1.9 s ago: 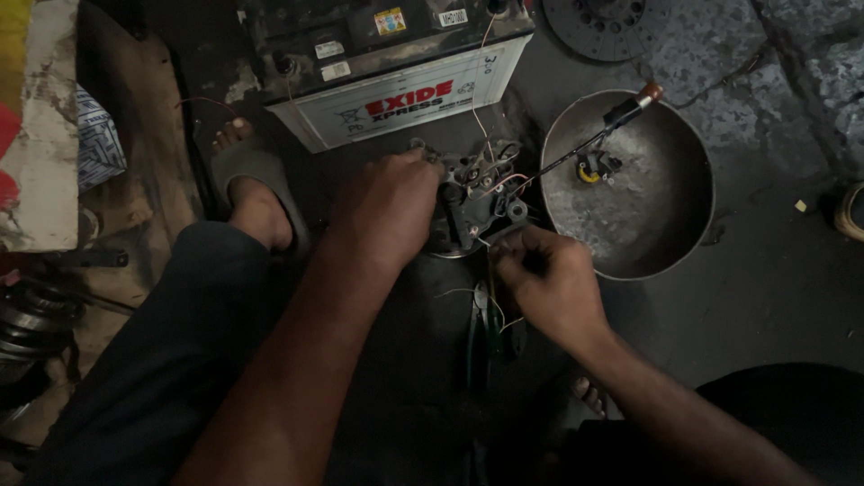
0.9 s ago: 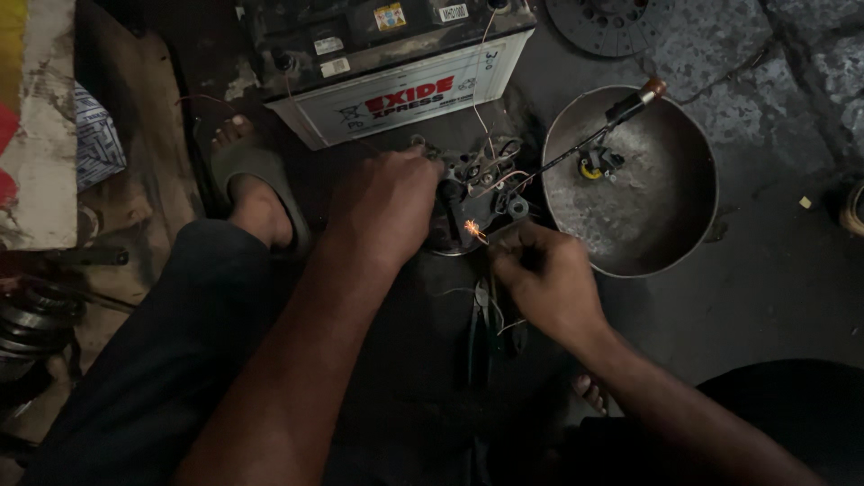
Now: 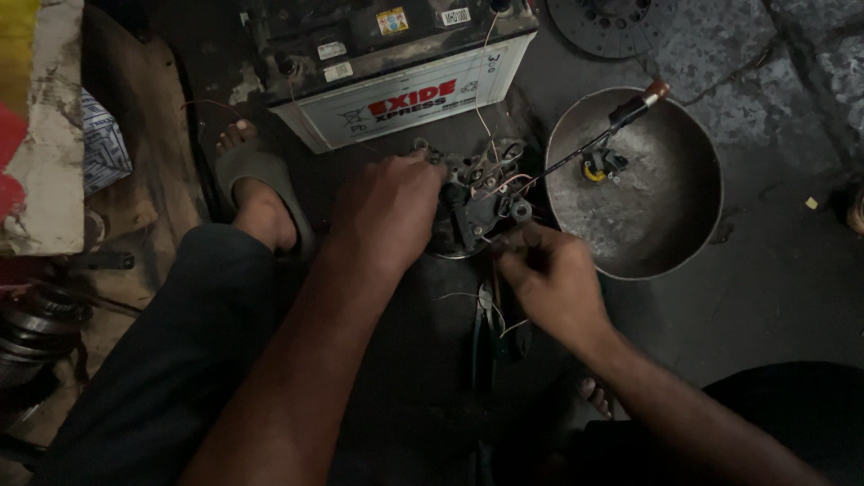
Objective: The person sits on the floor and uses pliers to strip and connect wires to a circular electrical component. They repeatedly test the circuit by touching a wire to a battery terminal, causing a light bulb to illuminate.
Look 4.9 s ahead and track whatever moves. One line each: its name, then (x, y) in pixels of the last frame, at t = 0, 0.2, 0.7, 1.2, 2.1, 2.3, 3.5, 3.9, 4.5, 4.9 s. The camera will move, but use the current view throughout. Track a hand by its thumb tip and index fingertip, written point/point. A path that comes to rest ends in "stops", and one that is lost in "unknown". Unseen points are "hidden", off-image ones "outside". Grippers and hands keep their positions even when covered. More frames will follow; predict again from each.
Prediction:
thin test wire: (524, 321) (526, 325) (522, 327) (522, 328) (521, 319) (524, 319) (552, 312) (538, 301) (527, 299) (530, 302)
test bulb with holder and leads: (635, 108) (635, 108) (637, 106) (606, 52) (574, 28) stops
left hand: (418, 196)/(434, 186) (422, 191)/(436, 186) (419, 192)/(431, 188) (420, 179)/(422, 178) (418, 190)/(418, 182) (418, 188)/(418, 184) (637, 388)/(597, 358) (556, 299)/(526, 274) (512, 255)/(484, 234) (443, 181)/(410, 172)
right hand: (508, 259)/(506, 259) (505, 265)/(506, 255) (501, 271)/(498, 269) (501, 277)/(498, 266) (508, 261)/(502, 260) (515, 264)/(511, 264) (549, 258)/(552, 248) (543, 253)/(542, 245) (552, 253)/(544, 254) (536, 253)/(531, 247)

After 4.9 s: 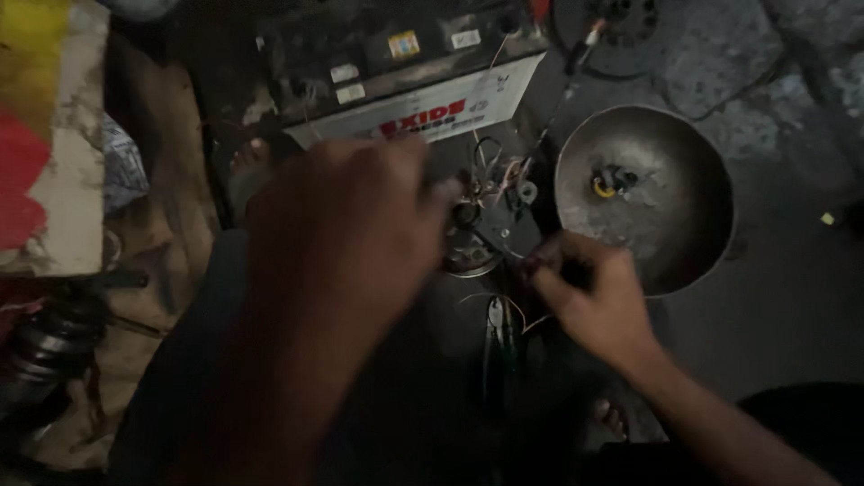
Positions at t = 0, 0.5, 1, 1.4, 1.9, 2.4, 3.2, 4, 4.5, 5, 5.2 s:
thin test wire: (537, 321) (528, 307) (522, 313) (525, 325) (526, 324) (505, 291) (540, 354) (489, 302) (480, 341) stops
left hand: (449, 203)/(416, 194) (419, 174)/(398, 143) (365, 167)/(353, 137) (369, 168)/(353, 140) (370, 170)/(355, 143) (369, 170)/(348, 144) (371, 170)/(350, 143) (372, 169)/(350, 144) (369, 172)/(353, 145) (379, 172)/(366, 136) (375, 172)/(359, 142)
right hand: (543, 271)/(538, 266) (546, 288)/(542, 278) (527, 272)/(516, 253) (527, 280)/(523, 267) (523, 278)/(518, 259) (522, 272)/(520, 259) (533, 290)/(525, 288) (503, 292)/(499, 276) (496, 281)/(491, 284) (503, 284)/(499, 281) (499, 275)/(496, 276)

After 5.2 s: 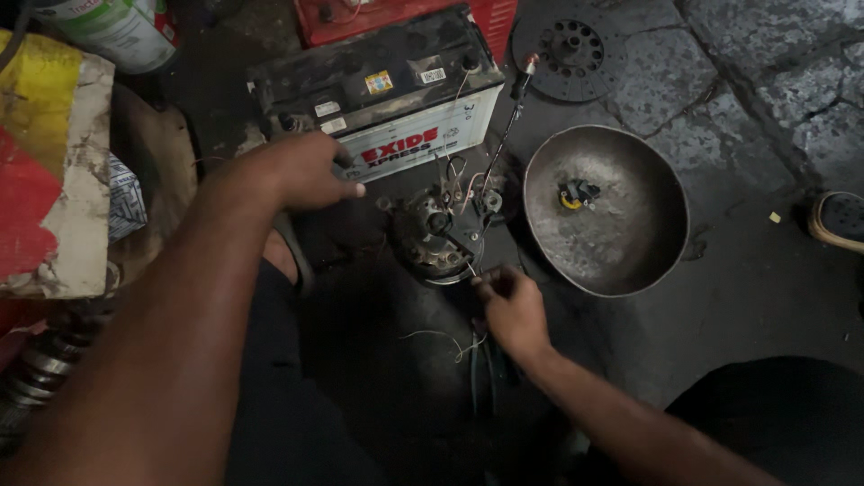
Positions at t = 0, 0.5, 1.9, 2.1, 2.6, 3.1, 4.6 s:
thin test wire: (473, 346) (476, 344) (478, 336) (477, 333) (480, 331) (478, 339) (485, 324)
right hand: (481, 285)/(478, 287) (482, 283)/(477, 281) (500, 275)/(495, 275) (504, 267)/(503, 271) (512, 263)/(508, 270) (495, 283)/(490, 292) (494, 280)/(485, 280)

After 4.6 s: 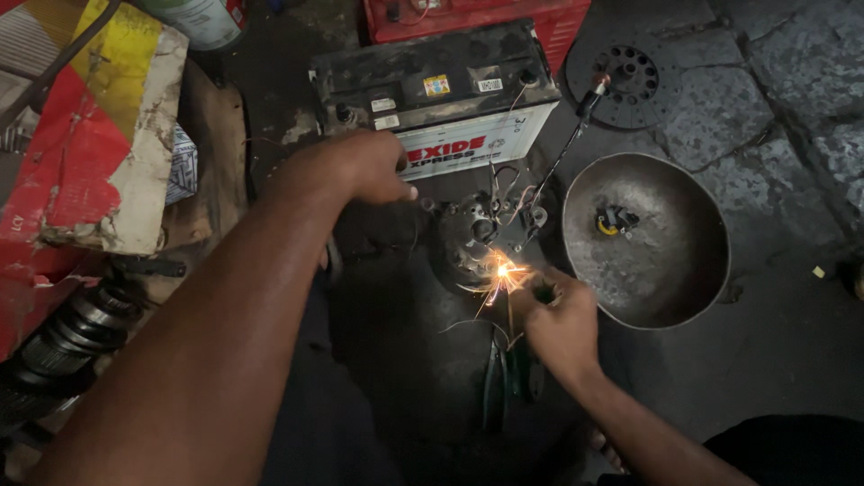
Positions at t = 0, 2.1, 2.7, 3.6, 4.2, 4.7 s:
thin test wire: (512, 340) hidden (483, 334) (468, 332) (452, 337) (435, 320)
left hand: (409, 198)/(395, 169) (375, 202)/(374, 173) (388, 199)/(376, 172) stops
right hand: (526, 297)/(517, 296) (504, 285)/(514, 279) (474, 296)/(476, 291) (465, 293)/(461, 278) (432, 273)/(440, 266) (436, 228)/(442, 222)

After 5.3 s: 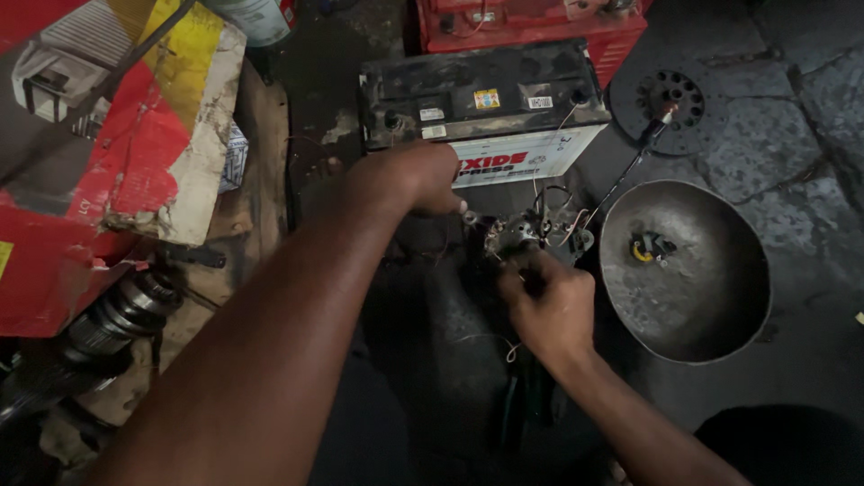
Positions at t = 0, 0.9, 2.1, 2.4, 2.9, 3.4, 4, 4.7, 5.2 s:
thin test wire: (513, 351) (512, 351) (500, 347) (550, 355) (558, 367) (532, 351) (559, 357) (654, 400) (719, 397)
left hand: (458, 212)/(446, 185) (453, 212)/(442, 184) (448, 212)/(438, 187) (450, 216)/(443, 190) (473, 218)/(462, 190) (466, 214)/(455, 187) (481, 217)/(471, 189) (507, 228)/(491, 186) (563, 293)/(559, 236)
right hand: (510, 272)/(511, 262) (500, 280)/(500, 267) (500, 262)/(498, 259) (565, 270)/(561, 262) (550, 297)/(551, 290) (546, 288)/(543, 275) (574, 285)/(576, 280) (686, 309)/(679, 300) (750, 289)/(748, 278)

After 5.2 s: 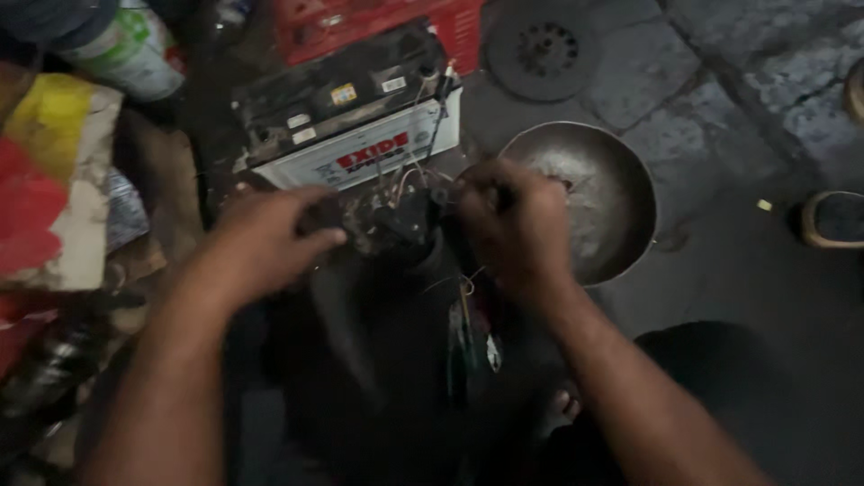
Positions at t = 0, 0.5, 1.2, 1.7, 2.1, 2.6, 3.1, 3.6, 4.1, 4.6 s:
thin test wire: (468, 283) (425, 272) (428, 284) (453, 231) stops
left hand: (339, 234)/(336, 190) (329, 129)/(309, 115) (337, 156)/(320, 139) (305, 131)/(319, 105) (309, 133)/(312, 91) (304, 136)/(312, 96) (297, 147)/(314, 101) (295, 149)/(323, 104) (301, 147)/(322, 102) (301, 145)/(324, 105)
right hand: (465, 190)/(467, 182) (419, 222)/(409, 212) (468, 294)/(462, 282) (446, 179)/(455, 171) (459, 186)/(460, 185) (430, 190)/(439, 185) (431, 178)/(435, 174) (428, 188)/(428, 184) (436, 175)/(439, 172) (428, 189)/(434, 185)

